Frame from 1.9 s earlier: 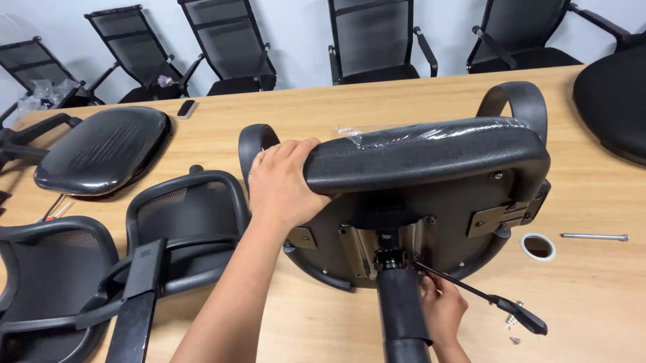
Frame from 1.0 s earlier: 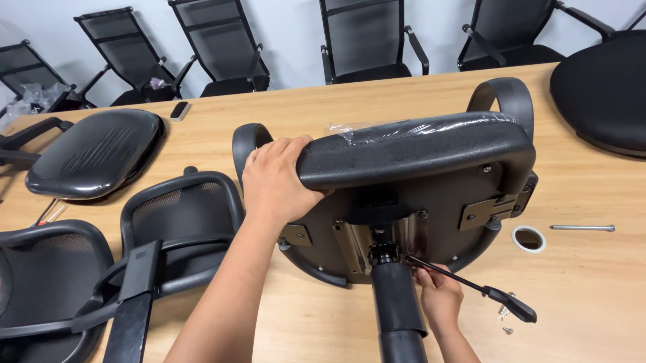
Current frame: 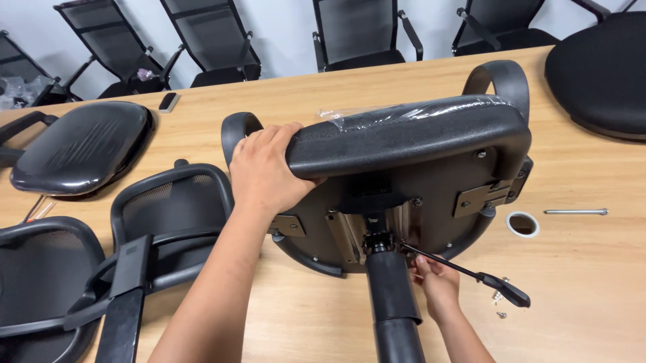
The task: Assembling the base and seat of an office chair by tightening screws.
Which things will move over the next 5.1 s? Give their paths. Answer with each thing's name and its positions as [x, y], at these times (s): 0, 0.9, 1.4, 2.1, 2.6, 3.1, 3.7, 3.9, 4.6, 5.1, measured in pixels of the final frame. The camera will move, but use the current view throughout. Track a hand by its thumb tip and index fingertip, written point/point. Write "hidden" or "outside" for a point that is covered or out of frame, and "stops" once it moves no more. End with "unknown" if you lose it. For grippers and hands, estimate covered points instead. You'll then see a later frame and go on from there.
left hand: [320, 178]/[298, 127] [317, 180]/[296, 130] [318, 178]/[296, 128] [309, 182]/[291, 134] [307, 185]/[291, 134] [314, 183]/[299, 135] [307, 183]/[300, 131] [313, 186]/[301, 128] [318, 185]/[305, 128] [372, 244]/[345, 261]
right hand: [420, 258]/[417, 257] [424, 259]/[418, 258] [390, 280]/[371, 278] [387, 269]/[369, 279] [392, 269]/[372, 278] [396, 270]/[373, 272] [401, 266]/[374, 273] [400, 263]/[374, 274] [401, 265]/[373, 273] [401, 266]/[385, 271]

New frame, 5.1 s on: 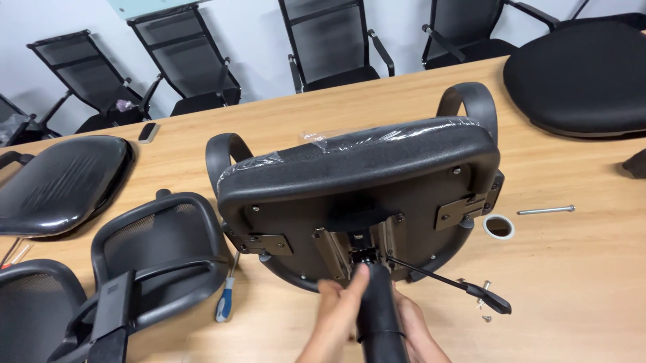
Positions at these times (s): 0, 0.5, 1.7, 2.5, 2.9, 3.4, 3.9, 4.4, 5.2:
left hand: [360, 264]/[334, 282] [392, 301]/[383, 298] [385, 304]/[378, 300] [390, 300]/[381, 299] stops
right hand: [392, 282]/[376, 289] [396, 280]/[380, 285] [413, 273]/[414, 271] [405, 276]/[409, 272] [401, 272]/[404, 269] [407, 267]/[398, 275] [405, 269]/[396, 276] [408, 269]/[399, 274] [408, 270]/[394, 278]

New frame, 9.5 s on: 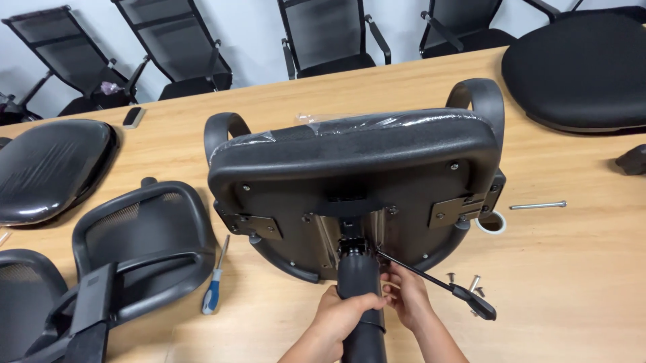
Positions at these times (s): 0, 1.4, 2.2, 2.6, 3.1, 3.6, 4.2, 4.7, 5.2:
black office chair seat with armrests and gas lift: [355, 192] [358, 190] [351, 199] [351, 198] [357, 199] [342, 194] [343, 195] [362, 196] [344, 195]
left hand: [380, 297]/[373, 295] [389, 290]/[370, 291] [332, 255]/[323, 265] [314, 244]/[321, 237] [308, 246]/[312, 234] [237, 185]/[203, 149] [232, 182]/[211, 155] [275, 243]/[263, 237] [229, 207]/[212, 171]
right hand: [396, 264]/[386, 269] [456, 280]/[452, 274] [520, 215]/[519, 203] [317, 244]/[314, 236] [306, 241]/[305, 230] [311, 250]/[312, 240] [310, 249]/[311, 238] [311, 250]/[313, 242] [316, 252]/[317, 244]

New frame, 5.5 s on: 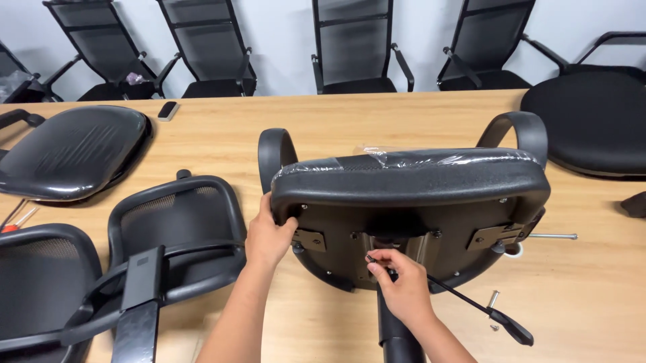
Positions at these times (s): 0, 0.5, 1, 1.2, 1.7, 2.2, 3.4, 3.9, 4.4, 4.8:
black office chair seat with armrests and gas lift: [406, 212] [405, 221] [403, 222] [407, 219] [406, 218] [424, 217] [419, 222] stops
small dark screw: [368, 258] [368, 266] hidden hidden hidden hidden [366, 236] stops
left hand: [294, 220]/[275, 191] [295, 224]/[279, 203] [295, 228]/[278, 207] [296, 227]/[279, 206] [295, 224]/[276, 199] [332, 245]/[320, 245] [398, 302]/[380, 309] unknown
right hand: [371, 264]/[373, 256] [367, 275]/[372, 267] [428, 304]/[427, 310] [428, 312]/[411, 317] [428, 312]/[417, 318] [430, 311]/[417, 315] [365, 250]/[366, 244] [364, 248]/[363, 245] stops

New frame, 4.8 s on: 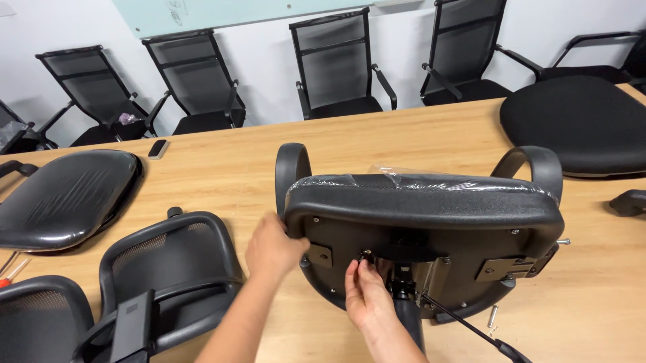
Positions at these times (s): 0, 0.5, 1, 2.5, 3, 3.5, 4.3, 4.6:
black office chair seat with armrests and gas lift: [418, 238] [416, 238] [412, 234] [392, 230] [392, 234] [410, 208] stops
small dark screw: [365, 255] [364, 258] [359, 256] hidden hidden [355, 241] stops
left hand: [310, 248]/[286, 230] [304, 234]/[293, 203] [300, 233]/[287, 206] [295, 230]/[278, 202] [296, 230]/[282, 202] [293, 220]/[281, 193] stops
right hand: [366, 261]/[363, 257] [369, 262]/[367, 259] [363, 259]/[361, 256] [359, 255]/[349, 255] [359, 254]/[347, 255] [362, 245]/[346, 244] [361, 240]/[346, 242] [357, 244]/[349, 243]

